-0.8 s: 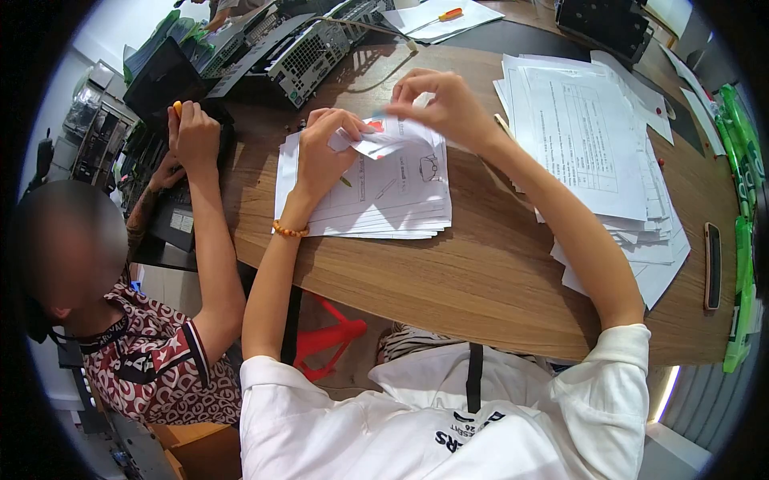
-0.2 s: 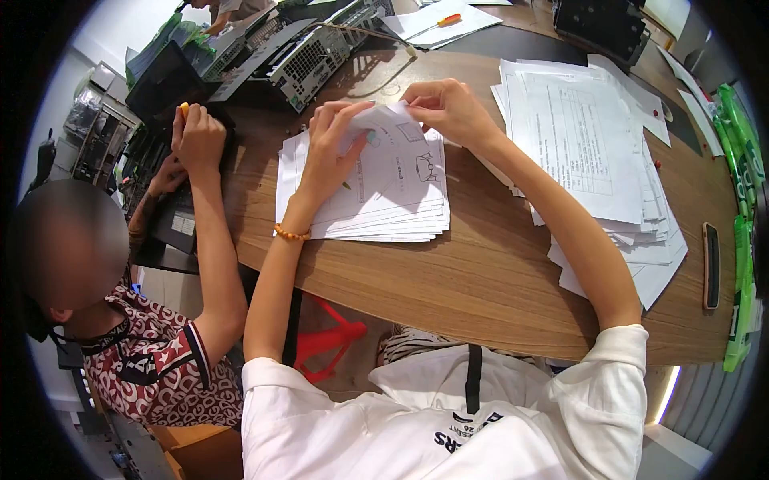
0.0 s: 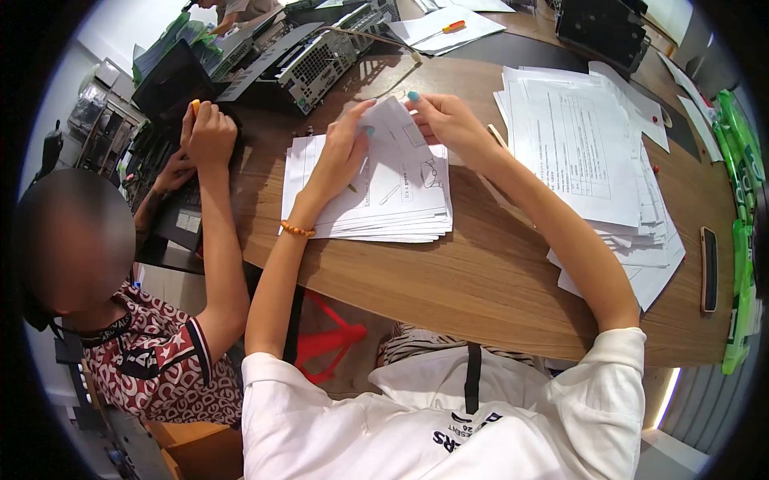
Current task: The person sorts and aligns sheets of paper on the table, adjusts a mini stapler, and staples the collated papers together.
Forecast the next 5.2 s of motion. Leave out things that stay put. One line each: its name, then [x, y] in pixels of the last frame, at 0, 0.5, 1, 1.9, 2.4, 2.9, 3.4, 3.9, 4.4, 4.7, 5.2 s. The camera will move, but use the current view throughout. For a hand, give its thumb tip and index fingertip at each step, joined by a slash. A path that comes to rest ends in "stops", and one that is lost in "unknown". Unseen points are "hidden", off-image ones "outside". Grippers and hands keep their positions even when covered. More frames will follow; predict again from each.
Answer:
set of white sheets with colored drawings: [375, 168] [374, 168] [353, 104] [365, 121] [443, 163] [330, 82] [359, 114] [342, 99] [383, 135] [390, 147] [400, 163]
cream mini stapler: [496, 137] [496, 137] [496, 137] [496, 137] [496, 137] [496, 137] [496, 137] [496, 137] [535, 97] [513, 99] [517, 111]
left hand: [366, 135]/[374, 102] [366, 127]/[384, 82] [267, 83]/[286, 80] [291, 124]/[309, 115] [351, 122]/[365, 81] [286, 78]/[274, 70] [317, 105]/[328, 89] [306, 107]/[316, 99] [344, 127]/[350, 120] [351, 137]/[359, 129] [363, 149]/[373, 140]
right hand: [409, 103]/[400, 112] [413, 119]/[401, 106] [397, 24]/outside [409, 112]/[409, 106] [410, 184]/[371, 189] [408, 63]/[393, 44] [417, 104]/[410, 90] [464, 92]/[479, 100] [543, 71]/[514, 83] [504, 111]/[514, 113] [503, 132]/[514, 119]

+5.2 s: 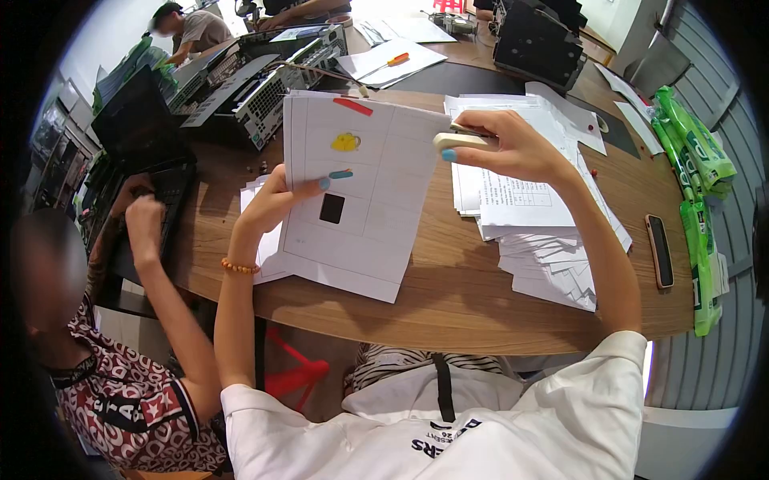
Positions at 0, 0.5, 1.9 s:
set of white sheets with colored drawings: [357, 194] [358, 200] [495, 154]
cream mini stapler: [464, 139] [461, 145] [519, 156]
left hand: [323, 182]/[330, 174] [326, 189]/[331, 180] [312, 196]/[304, 165]
right hand: [452, 159]/[461, 145] [444, 165]/[462, 154] [506, 161]/[524, 148]

